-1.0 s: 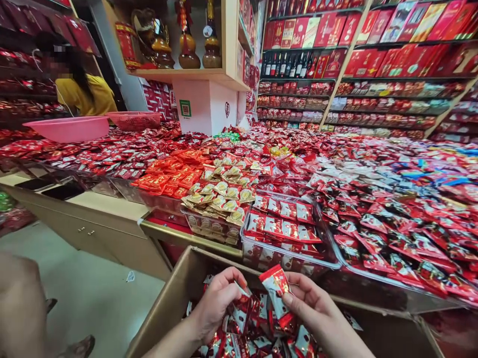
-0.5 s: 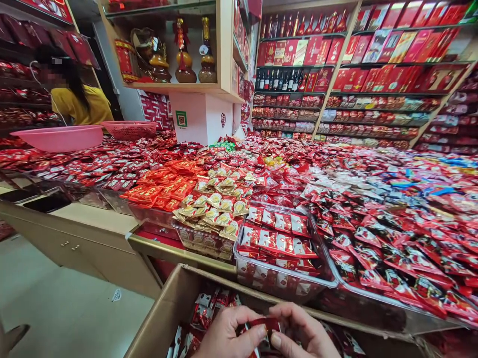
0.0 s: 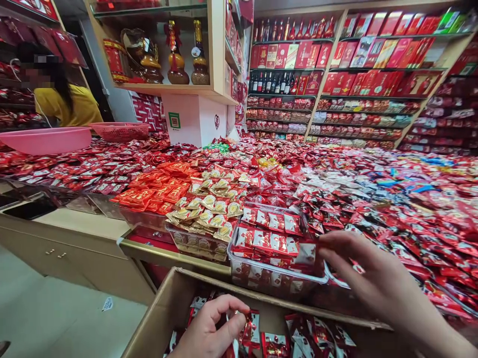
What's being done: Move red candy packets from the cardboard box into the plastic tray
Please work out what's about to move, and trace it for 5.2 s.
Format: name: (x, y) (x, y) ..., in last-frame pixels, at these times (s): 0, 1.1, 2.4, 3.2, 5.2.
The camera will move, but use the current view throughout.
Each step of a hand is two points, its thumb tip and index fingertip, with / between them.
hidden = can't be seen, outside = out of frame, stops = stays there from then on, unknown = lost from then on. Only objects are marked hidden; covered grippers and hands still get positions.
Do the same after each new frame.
red and white candy packet: (235, 328) hidden (284, 290) (300, 253) hidden
left hand: (245, 316)/(248, 315) (253, 339)/(256, 343) (280, 248)/(277, 246) (284, 251)/(290, 246) unknown
right hand: (321, 260)/(315, 250) (321, 251)/(309, 251) (290, 286)/(288, 283) (321, 263)/(309, 257) unknown

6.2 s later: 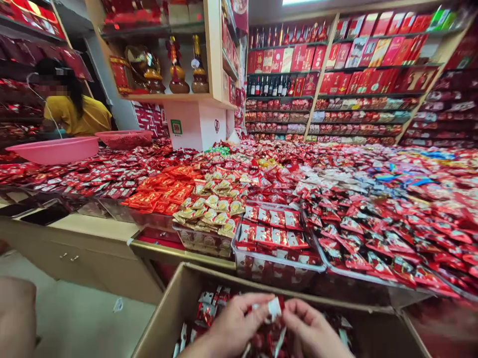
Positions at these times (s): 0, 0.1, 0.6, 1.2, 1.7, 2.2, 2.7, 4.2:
red and white candy packet: (270, 309) (263, 305) (287, 322) outside (275, 353) (257, 305) (268, 322) (281, 270)
red and white candy packet: (280, 340) (288, 318) hidden hidden hidden outside hidden hidden
left hand: (271, 309)/(275, 305) (263, 298)/(270, 294) (279, 323)/(279, 351) (273, 343)/outside (274, 351)/outside (257, 307)/(257, 295) (266, 321)/(268, 320) (253, 321)/(253, 313)
right hand: (281, 312)/(281, 321) (294, 295)/(291, 309) (294, 294)/(289, 310) outside/(294, 356) outside/(290, 355) outside (277, 320)/(280, 333) (297, 276)/(292, 268)

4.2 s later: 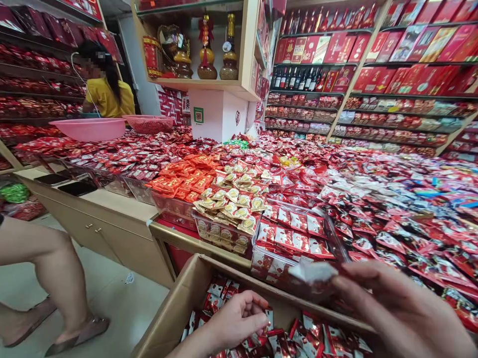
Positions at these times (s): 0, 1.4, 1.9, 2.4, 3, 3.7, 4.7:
red and white candy packet: hidden hidden hidden (286, 309) (307, 300) (298, 320) (308, 309)
red and white candy packet: hidden hidden hidden (262, 306) (270, 322) (273, 317) (269, 307)
right hand: (334, 286)/(327, 276) (275, 270)/(270, 268) (280, 299)/(272, 293) (295, 321)/(282, 309) (312, 316)/(305, 308) (307, 315)/(299, 297) (317, 316)/(313, 296)

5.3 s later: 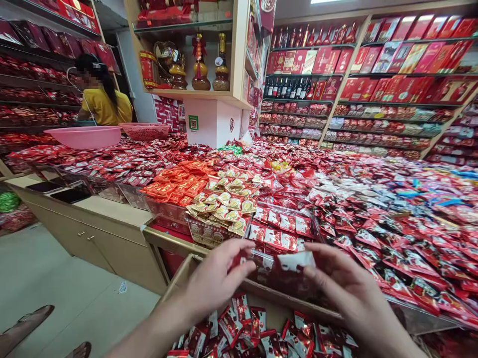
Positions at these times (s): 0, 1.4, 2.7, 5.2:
red and white candy packet: (294, 265) (269, 241) hidden hidden
red and white candy packet: (245, 259) hidden (260, 256) (261, 224)
left hand: (254, 262)/(258, 248) (250, 235)/(260, 239) (269, 251)/(260, 225) unknown
right hand: (304, 269)/(299, 248) (277, 247)/(275, 250) (269, 274)/(267, 289) (266, 223)/(269, 217)

